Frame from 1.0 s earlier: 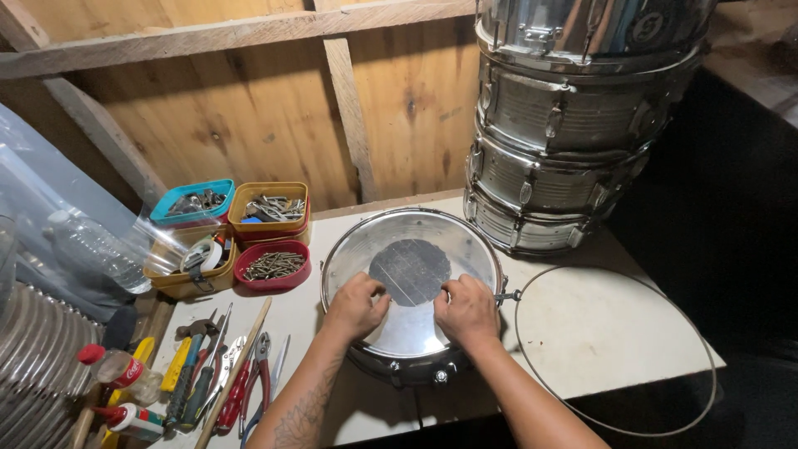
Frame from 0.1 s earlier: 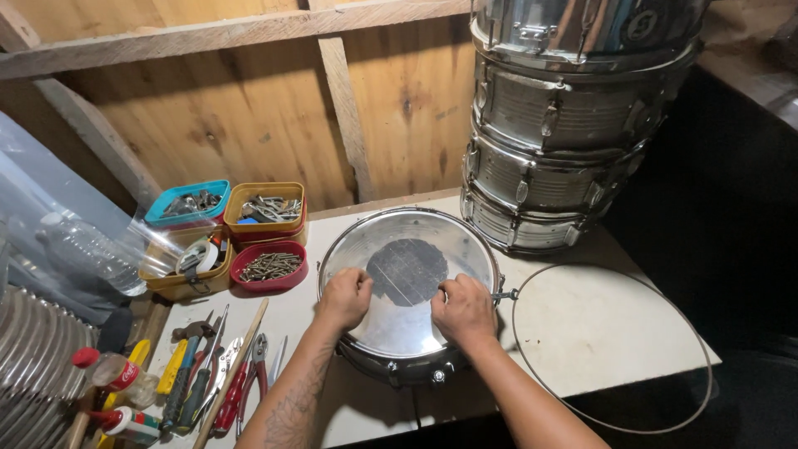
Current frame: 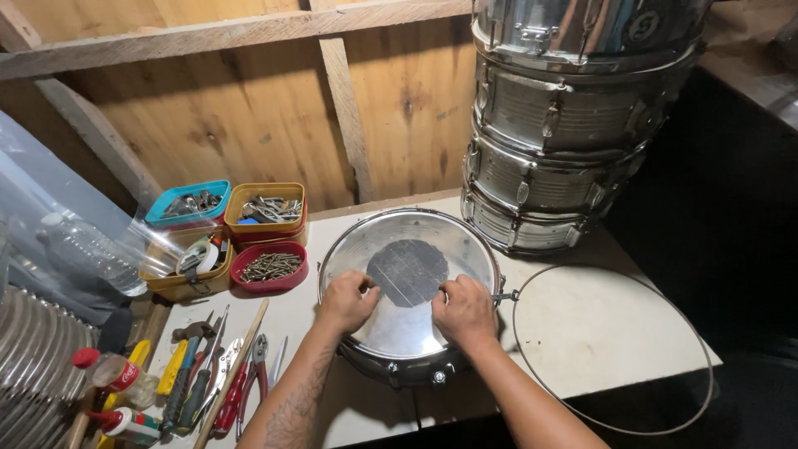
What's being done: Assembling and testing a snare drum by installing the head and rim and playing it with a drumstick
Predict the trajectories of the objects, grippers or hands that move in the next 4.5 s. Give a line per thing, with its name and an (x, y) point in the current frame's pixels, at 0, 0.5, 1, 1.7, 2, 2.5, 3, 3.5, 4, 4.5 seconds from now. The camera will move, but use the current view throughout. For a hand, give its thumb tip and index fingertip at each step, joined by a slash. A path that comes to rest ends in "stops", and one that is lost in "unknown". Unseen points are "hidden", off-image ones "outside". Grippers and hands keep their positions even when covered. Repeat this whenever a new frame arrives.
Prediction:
left hand: (377, 289)/(373, 289) (384, 294)/(376, 297) (378, 289)/(372, 291) (376, 289)/(370, 290) (383, 293)/(377, 292) (383, 290)/(375, 290) (365, 278)/(363, 284) (385, 291)/(380, 288) (378, 286)/(371, 290) (363, 274)/(362, 279)

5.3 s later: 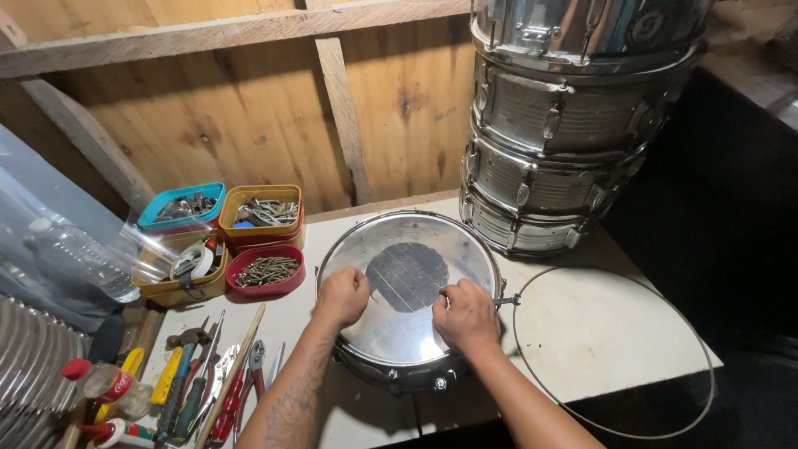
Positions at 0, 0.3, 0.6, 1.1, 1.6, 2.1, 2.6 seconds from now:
slim dark metal tool with a T-shaped end: (501, 301) (501, 301) (500, 300) (501, 300) (500, 298) (483, 292) (481, 289)
left hand: (364, 281)/(362, 285) (378, 291)/(372, 289) (371, 285)/(367, 289) (369, 283)/(367, 283) (379, 293)/(373, 289) (418, 299)/(409, 300) (402, 300)/(398, 290)
right hand: (441, 301)/(442, 296) (441, 301)/(443, 297) (441, 301)/(443, 296) (441, 302)/(443, 296) (439, 300)/(441, 295) (421, 302)/(421, 294) (418, 313)/(422, 302)

